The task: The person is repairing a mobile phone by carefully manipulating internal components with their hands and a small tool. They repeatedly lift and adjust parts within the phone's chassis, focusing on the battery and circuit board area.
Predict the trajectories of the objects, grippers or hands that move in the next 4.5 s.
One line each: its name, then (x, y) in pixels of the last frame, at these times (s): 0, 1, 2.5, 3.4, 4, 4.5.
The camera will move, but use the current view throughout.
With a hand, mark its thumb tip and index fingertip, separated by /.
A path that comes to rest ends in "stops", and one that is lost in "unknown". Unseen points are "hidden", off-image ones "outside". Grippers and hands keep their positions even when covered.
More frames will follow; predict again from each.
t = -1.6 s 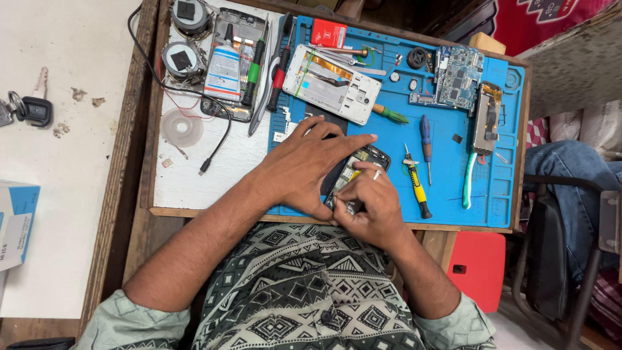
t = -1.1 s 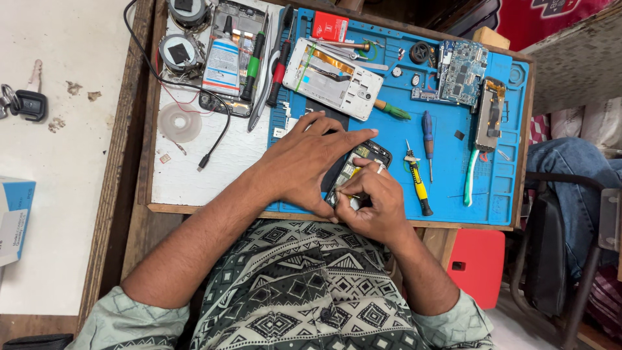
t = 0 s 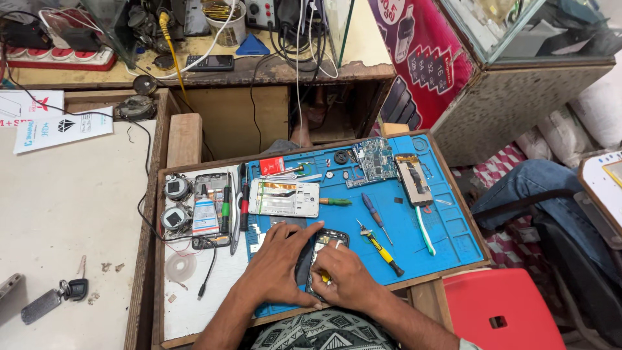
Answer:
small thin pry tool: hidden hidden (331, 245) (328, 253) (366, 227) (347, 230)
left hand: (314, 304)/(319, 224) (310, 297)/(322, 221) (315, 310)/(314, 216) stops
right hand: (315, 276)/(320, 271) (315, 292)/(320, 288) (322, 246)/(325, 243) (322, 252)/(323, 250) (352, 225)/(357, 222) (344, 233)/(342, 221)

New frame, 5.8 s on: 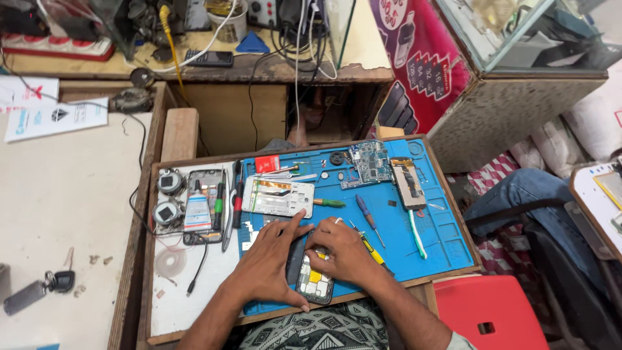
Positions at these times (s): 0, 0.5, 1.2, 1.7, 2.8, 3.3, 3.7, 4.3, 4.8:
opened black phone with yellow tape: (318, 271) (320, 270) (311, 259) (315, 262) (322, 262) (324, 256) (322, 254) (317, 259) (322, 254)
small thin pry tool: (321, 250) (322, 241) (343, 221) (348, 228) hidden (309, 246) (312, 265) hidden hidden
left hand: (306, 313)/(300, 211) (308, 313)/(302, 211) (317, 299)/(306, 239) (311, 290)/(322, 243) (310, 291)/(300, 232) (308, 284)/(296, 218) (300, 278)/(295, 221) (295, 285)/(294, 226) (301, 283)/(295, 219)
right hand: (309, 257)/(311, 250) (313, 244)/(315, 237) (334, 223)/(337, 216) (338, 229)/(343, 222) (318, 247)/(312, 239) (307, 249)/(307, 241) (304, 268)/(306, 264) (303, 268)/(304, 263) (301, 247)/(305, 240)

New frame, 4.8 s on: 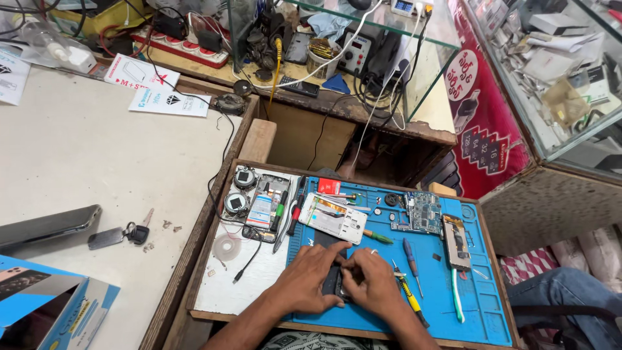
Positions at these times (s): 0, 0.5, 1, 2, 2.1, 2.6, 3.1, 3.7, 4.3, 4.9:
left hand: (339, 309)/(348, 244) (332, 302)/(349, 248) (337, 312)/(352, 253) (338, 313)/(349, 249) (339, 313)/(348, 247) (341, 314)/(346, 244) (336, 306)/(348, 246) (340, 311)/(339, 232) (344, 296)/(345, 240) (340, 324)/(352, 273)
right hand: (345, 273)/(351, 268) (343, 306)/(346, 301) (344, 298)/(345, 294) (341, 282)/(344, 275) (343, 275)/(345, 268) (343, 273)/(345, 266) (344, 298)/(347, 294) (339, 271)/(342, 264) (335, 282)/(339, 274) (345, 304)/(346, 295)

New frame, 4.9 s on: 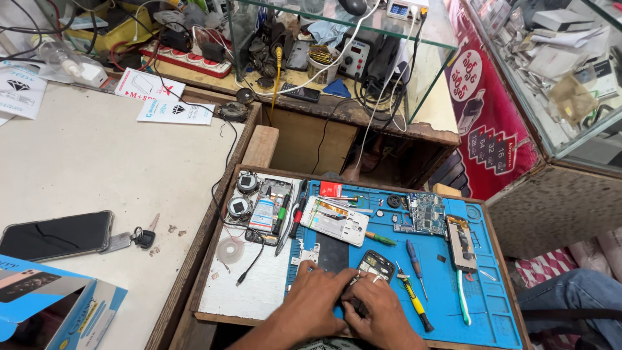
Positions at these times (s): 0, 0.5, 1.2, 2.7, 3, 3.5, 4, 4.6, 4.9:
left hand: (343, 328)/(354, 276) (329, 323)/(372, 256) (334, 327)/(363, 255) (340, 312)/(371, 253) (341, 317)/(375, 253) (342, 309)/(374, 252) (344, 313)/(372, 251) (342, 307)/(381, 246) (344, 306)/(381, 246)
right hand: (348, 308)/(349, 298) (345, 307)/(347, 299) (348, 312)/(350, 303) (348, 302)/(354, 294) (350, 299)/(356, 293) (349, 310)/(353, 304) (352, 289)/(356, 283) (352, 304)/(357, 297) (353, 296)/(357, 293)

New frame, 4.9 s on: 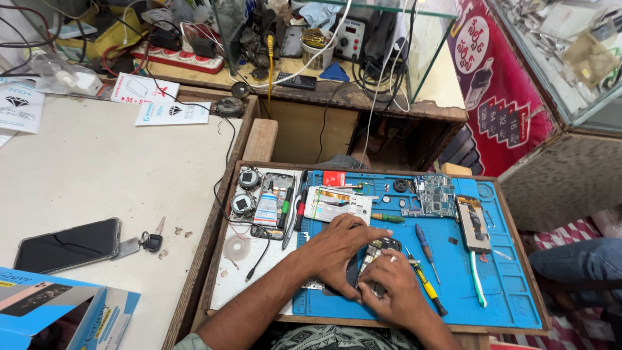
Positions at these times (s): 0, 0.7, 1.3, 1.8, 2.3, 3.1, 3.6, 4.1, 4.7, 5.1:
opened black phone with yellow tape: (377, 268) (379, 269) (377, 273) (384, 269) (387, 267) stops
small thin pry tool: hidden hidden (380, 239) hidden hidden hidden (399, 254) (381, 256) (377, 269) (384, 258)
left hand: (353, 296)/(388, 233) (357, 305)/(384, 224) (355, 311)/(378, 215) (371, 311)/(377, 216) (384, 311)/(375, 216) (373, 283)/(382, 220) (369, 278)/(389, 220) (365, 278)/(389, 222) (368, 277)/(388, 224) (368, 281)/(388, 233)
right hand: (362, 285)/(366, 281) (364, 287)/(367, 282) (371, 243)/(375, 238) (371, 238)/(377, 232) (370, 237)/(378, 234) (369, 257)/(373, 250) (390, 256)/(391, 250) (374, 259)/(376, 254) (369, 270)/(371, 264) (375, 260)/(378, 255)

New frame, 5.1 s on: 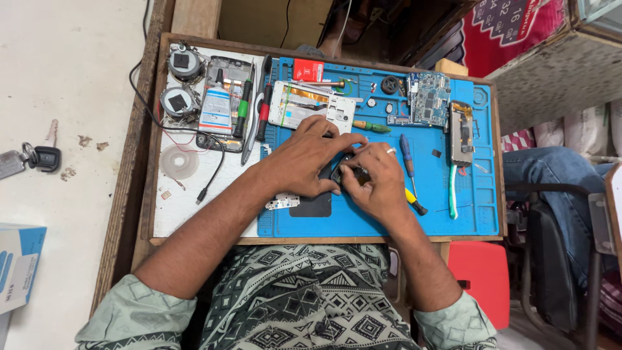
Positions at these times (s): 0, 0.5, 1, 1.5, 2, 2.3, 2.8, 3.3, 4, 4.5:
left hand: (332, 194)/(363, 141) (334, 193)/(363, 137) (334, 198)/(364, 124) (333, 200)/(362, 121) (332, 202)/(360, 113) (333, 198)/(363, 116) (332, 199)/(365, 121) stops
right hand: (343, 171)/(348, 166) (342, 171)/(347, 167) (340, 175)/(345, 171) (352, 159)/(354, 154) (350, 163)/(352, 162) (345, 161)/(350, 156) (347, 155)/(352, 147) (344, 159)/(348, 152) stops

